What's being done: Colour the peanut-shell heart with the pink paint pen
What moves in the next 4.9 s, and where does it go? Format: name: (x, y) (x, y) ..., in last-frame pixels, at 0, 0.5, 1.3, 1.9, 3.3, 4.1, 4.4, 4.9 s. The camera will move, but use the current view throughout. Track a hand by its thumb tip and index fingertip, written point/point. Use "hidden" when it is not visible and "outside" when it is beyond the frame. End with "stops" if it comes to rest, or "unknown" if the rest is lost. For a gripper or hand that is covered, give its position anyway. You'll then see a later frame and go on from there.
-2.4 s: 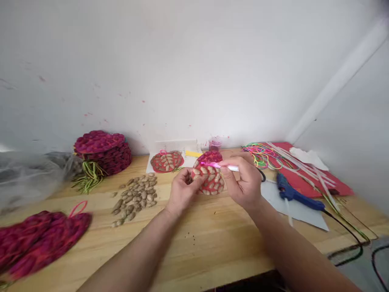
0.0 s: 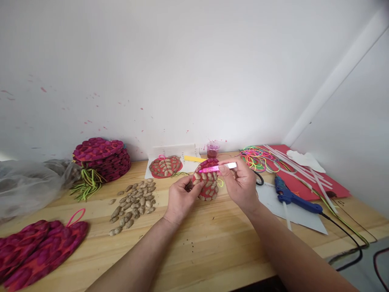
pink and white paint pen: (218, 168) (221, 165) (234, 152) (215, 144) (220, 167) (220, 166) (222, 165) (218, 170)
left hand: (206, 181)/(198, 189) (207, 182)/(201, 188) (203, 179)/(199, 184) (204, 182)/(201, 186) (201, 180)/(199, 187) (200, 181)/(203, 177) stops
right hand: (221, 166)/(220, 165) (224, 162)/(223, 163) (236, 148)/(236, 151) (213, 141)/(215, 144) (223, 167)/(223, 165) (222, 167)/(222, 164) (224, 164)/(224, 162) (220, 170)/(220, 170)

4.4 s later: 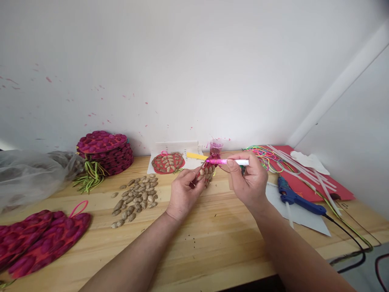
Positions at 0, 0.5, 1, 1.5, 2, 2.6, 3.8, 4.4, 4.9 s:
peanut-shell heart: (209, 170) (209, 169) (210, 169) (209, 170) (208, 173) (209, 175) (210, 177) stops
pink and white paint pen: (227, 161) (224, 167) (224, 166) (226, 164) (222, 168) (221, 168) (220, 167) (223, 165) (221, 167)
left hand: (204, 178)/(207, 174) (203, 176)/(206, 172) (203, 177)/(206, 171) (203, 178)/(206, 178) (202, 177)/(202, 185) (203, 178)/(199, 186) (208, 179)/(202, 186) (209, 178)/(203, 185) (210, 177)/(205, 181)
right hand: (229, 161)/(229, 159) (225, 166)/(225, 166) (226, 166)/(226, 165) (227, 165)/(229, 164) (222, 168)/(222, 169) stops

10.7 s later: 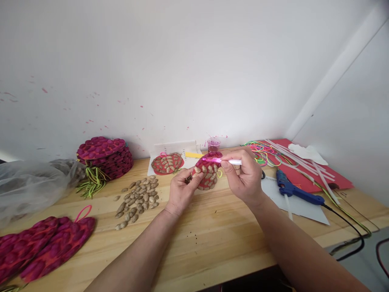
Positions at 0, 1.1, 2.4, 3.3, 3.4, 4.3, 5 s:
pink and white paint pen: (223, 161) (223, 160) (221, 162) (220, 162) (221, 162) (217, 164) (230, 152)
right hand: (223, 162)/(223, 161) (224, 159)/(223, 161) (220, 162)/(219, 163) (219, 162)/(218, 163) (219, 162)/(218, 164) (217, 164)/(216, 164) (233, 151)/(233, 151)

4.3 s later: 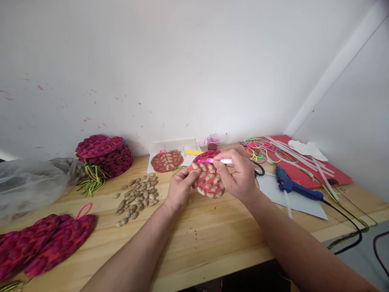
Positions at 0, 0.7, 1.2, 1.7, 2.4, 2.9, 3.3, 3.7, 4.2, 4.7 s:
peanut-shell heart: (208, 173) (206, 172) (204, 168) (204, 174) (204, 174) (204, 174) (202, 169) (198, 165) (189, 157) (191, 159)
pink and white paint pen: (216, 161) (229, 149) (234, 147) (224, 140) (216, 134) (218, 133) (228, 131) (232, 145) (224, 154) (223, 156)
left hand: (201, 170)/(201, 174) (204, 170)/(202, 173) (200, 168)/(196, 169) (203, 172)/(196, 174) (203, 171)/(195, 173) (203, 171)/(196, 174) (201, 169)/(194, 171) (199, 167)/(192, 168) (190, 162)/(186, 164) (190, 162)/(187, 167)
right hand: (215, 161)/(215, 161) (232, 147)/(232, 148) (237, 143)/(238, 145) unknown

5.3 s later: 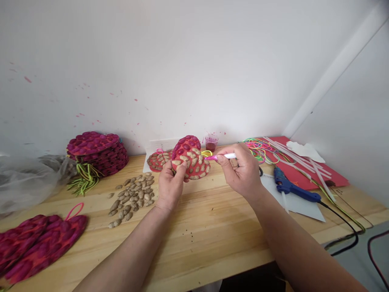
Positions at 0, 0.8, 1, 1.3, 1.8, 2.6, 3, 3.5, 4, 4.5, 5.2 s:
pink and white paint pen: (221, 157) (219, 158) (222, 156) (220, 157) (222, 156) (215, 162) (216, 165) (214, 168) stops
left hand: (189, 161)/(184, 168) (188, 161)/(184, 168) (188, 161)/(184, 167) (188, 162)/(184, 167) (187, 162)/(183, 168) (182, 160)/(179, 169) (183, 161)/(178, 169) (182, 160)/(178, 168) (183, 161)/(177, 168) (184, 162)/(177, 169) (181, 160)/(174, 168)
right hand: (220, 155)/(219, 158) (219, 156)/(219, 159) (220, 156)/(220, 159) (219, 156)/(219, 159) (220, 155)/(219, 158) (213, 163)/(212, 165) (212, 166)/(212, 168) (210, 169)/(212, 171) (210, 168)/(211, 171) (210, 168)/(212, 170) (209, 170)/(210, 172)

